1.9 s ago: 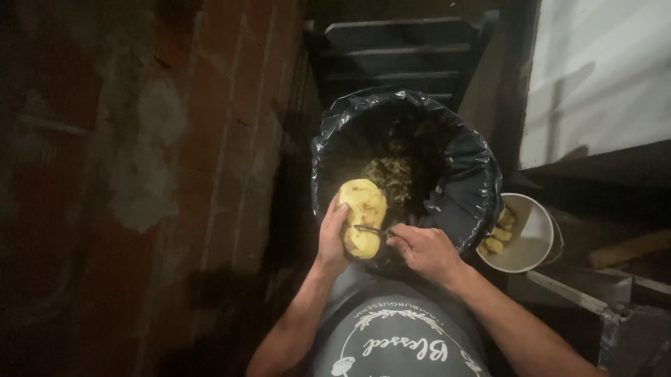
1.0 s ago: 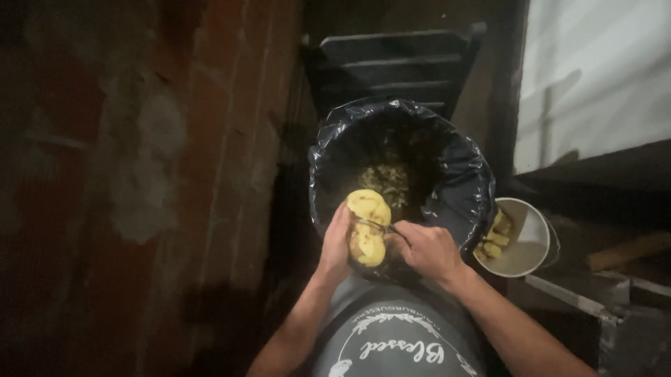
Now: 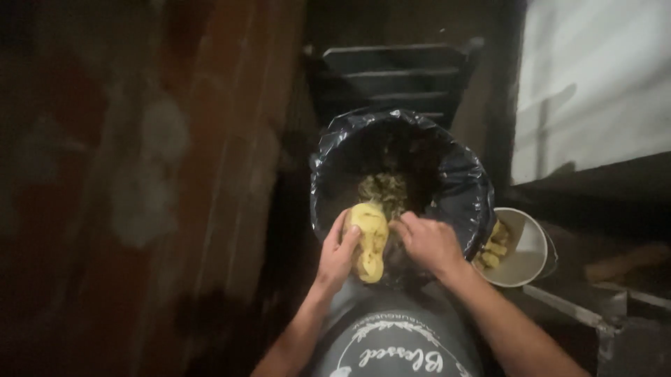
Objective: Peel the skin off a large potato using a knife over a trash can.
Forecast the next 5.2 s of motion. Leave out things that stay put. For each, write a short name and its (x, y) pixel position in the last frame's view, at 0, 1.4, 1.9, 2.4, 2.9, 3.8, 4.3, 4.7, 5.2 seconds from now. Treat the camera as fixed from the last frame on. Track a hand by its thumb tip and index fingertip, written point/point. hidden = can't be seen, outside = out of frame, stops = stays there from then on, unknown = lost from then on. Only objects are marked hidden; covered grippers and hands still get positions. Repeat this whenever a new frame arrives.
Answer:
large yellow potato: (368, 241) (353, 239) (349, 241) (362, 244) (356, 229) (357, 243) (358, 249) (358, 250) (355, 239)
small metal peeling knife: (393, 218) (406, 211) (389, 214) (390, 222) (367, 258) (378, 228) (387, 227) (384, 234) (386, 220)
left hand: (356, 225)/(353, 206) (333, 217)/(361, 211) (334, 222)/(363, 222) (344, 218)/(373, 222) (334, 207)/(367, 209) (337, 220)/(368, 221) (338, 231)/(365, 227) (341, 226)/(362, 220) (335, 229)/(362, 232)
right hand: (393, 225)/(404, 225) (410, 215)/(413, 215) (394, 218)/(392, 217) (397, 220)/(392, 230) (378, 271)/(384, 256) (390, 238)/(387, 233) (395, 231)/(394, 232) (395, 240)/(391, 241) (390, 225)/(397, 232)

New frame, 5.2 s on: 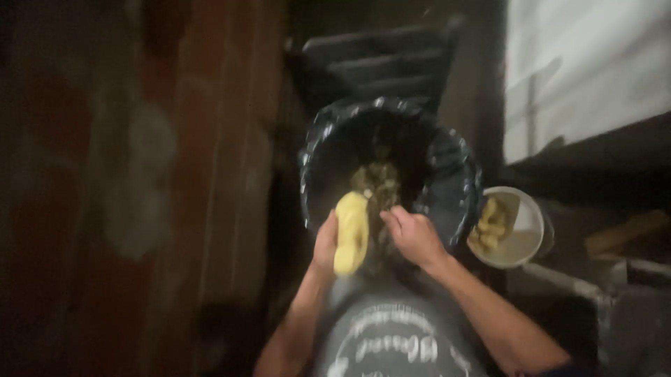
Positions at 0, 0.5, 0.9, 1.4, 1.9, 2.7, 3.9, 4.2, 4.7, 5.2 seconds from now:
large yellow potato: (351, 234) (352, 236) (352, 237) (360, 238) (362, 233) (349, 238) (344, 241) (349, 237) (350, 247) (350, 244)
small metal peeling knife: (381, 212) (393, 203) (398, 211) (383, 225) (376, 238) (362, 223) (373, 235) (377, 218) (385, 220) (381, 222)
left hand: (331, 226)/(358, 226) (347, 227)/(349, 206) (337, 224)/(354, 216) (336, 217)/(368, 216) (340, 207)/(372, 210) (328, 221)/(353, 214) (352, 250)/(343, 208) (335, 243)/(344, 220) (326, 238)/(351, 219) (349, 252)/(352, 218)
right hand: (384, 216)/(393, 222) (399, 213)/(396, 212) (404, 216)/(408, 226) (387, 228)/(389, 232) (383, 247)/(396, 244) (369, 230)/(376, 232) (379, 238)/(382, 242) (381, 224)/(387, 233) (396, 230)/(392, 224) (394, 229)/(391, 231)

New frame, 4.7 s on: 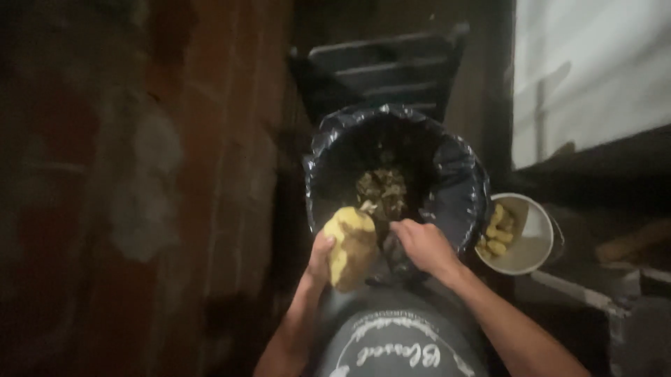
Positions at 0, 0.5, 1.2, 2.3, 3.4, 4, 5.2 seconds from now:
large yellow potato: (351, 247) (351, 245) (354, 232) (346, 231) (350, 227) (356, 235) (353, 222)
small metal peeling knife: (387, 221) (382, 223) (377, 234) (382, 222) (389, 236) (401, 239) (370, 238)
left hand: (327, 238)/(353, 219) (349, 252)/(354, 218) (360, 256)/(351, 218) (355, 250)/(349, 214) (360, 241)/(346, 201) (340, 210)/(364, 208) (334, 200)/(347, 197)
right hand: (398, 232)/(394, 225) (395, 230)/(393, 232) (386, 238)/(391, 242) (390, 228)/(394, 234) (395, 236)/(392, 240) (407, 240)/(407, 241) (374, 248)/(390, 248)

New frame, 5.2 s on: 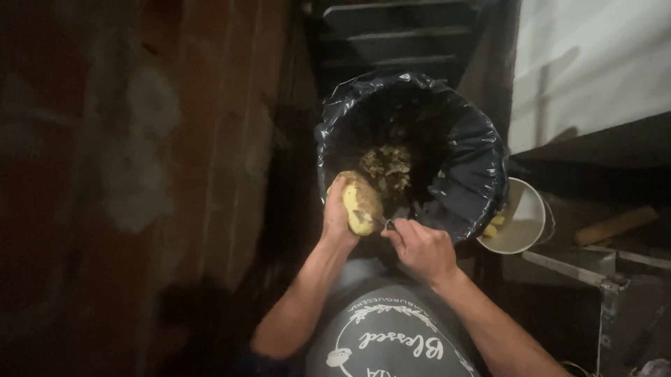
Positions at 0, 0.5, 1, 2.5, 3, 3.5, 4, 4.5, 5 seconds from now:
large yellow potato: (359, 203) (358, 216) (367, 223) (369, 219) (368, 219) (377, 232) (366, 215) (374, 220) (375, 216)
small metal peeling knife: (380, 221) (374, 213) (393, 202) (392, 216) (383, 226) (406, 191) (399, 217) (392, 203) (390, 206)
left hand: (341, 179)/(354, 177) (339, 188)/(365, 190) (348, 190)/(380, 200) (343, 186)/(374, 191) (346, 187)/(377, 191) (358, 198)/(389, 201) (344, 185)/(368, 188) (355, 192)/(385, 196) (383, 210)/(372, 181)
right hand: (384, 231)/(400, 232) (384, 226)/(392, 226) (396, 207)/(405, 209) (399, 221)/(405, 222) (396, 240)/(401, 233) (412, 197)/(423, 200) (400, 223)/(416, 226) (401, 211)/(413, 213) (403, 221)/(404, 219)

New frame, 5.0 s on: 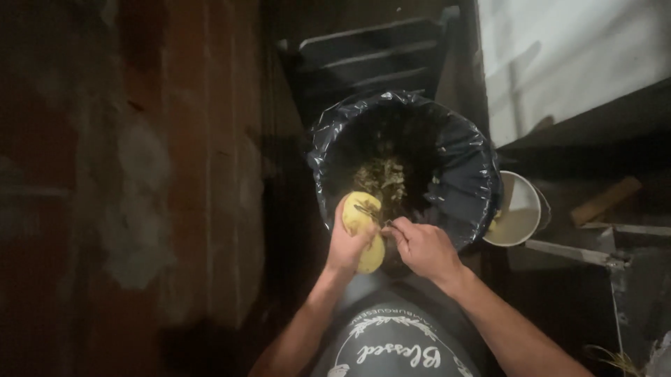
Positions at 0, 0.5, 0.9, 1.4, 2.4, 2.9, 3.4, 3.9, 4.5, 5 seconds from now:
large yellow potato: (364, 229) (367, 230) (358, 235) (358, 244) (358, 237) (359, 241) (349, 228) (350, 232) (354, 239) (358, 244)
small metal peeling knife: (376, 218) (404, 208) (369, 219) (375, 227) (373, 238) (404, 209) (372, 249) (381, 246) (399, 213) (375, 225)
left hand: (370, 223)/(357, 195) (375, 230)/(355, 199) (370, 233)/(348, 204) (343, 228)/(352, 209) (331, 219)/(353, 211) (334, 217)/(361, 209) (320, 209)/(347, 207) (317, 217)/(343, 208) (328, 217)/(360, 212) (331, 222)/(362, 215)
right hand: (391, 231)/(391, 229) (407, 210)/(409, 214) (383, 230)/(391, 229) (385, 233)/(390, 237) (389, 247)/(394, 244) (405, 214)/(411, 211) (378, 258)/(393, 252) (385, 255)/(392, 245) (408, 214)/(404, 214) (385, 233)/(388, 232)

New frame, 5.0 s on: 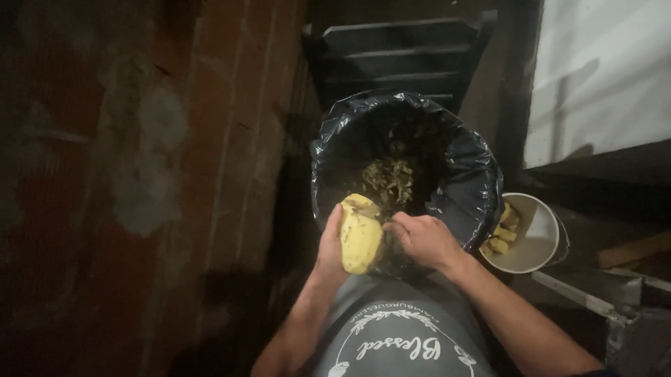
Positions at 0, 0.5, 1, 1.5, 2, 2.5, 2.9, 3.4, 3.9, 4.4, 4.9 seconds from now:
large yellow potato: (361, 234) (355, 231) (348, 227) (351, 212) (351, 216) (353, 219) (357, 230) (352, 218) (343, 217) (355, 221) (363, 231)
small metal peeling knife: (380, 218) (373, 215) (401, 214) (377, 231) (370, 243) (372, 233) (383, 204) (380, 242) (362, 228) (381, 240) (387, 208)
left hand: (338, 208)/(368, 206) (333, 206)/(360, 206) (327, 201)/(353, 195) (329, 193)/(351, 189) (328, 198)/(353, 192) (327, 201)/(351, 193) (335, 207)/(364, 203) (334, 198)/(356, 193) (326, 197)/(342, 191) (339, 200)/(361, 197) (347, 205)/(375, 207)
right hand: (389, 227)/(392, 226) (378, 222)/(394, 223) (402, 216)/(408, 221) (377, 240)/(394, 237) (375, 253)/(388, 244) (382, 245)/(390, 232) (386, 210)/(395, 211) (385, 252)/(394, 239) (371, 236)/(380, 228) (387, 249)/(394, 236) (397, 217)/(398, 216)

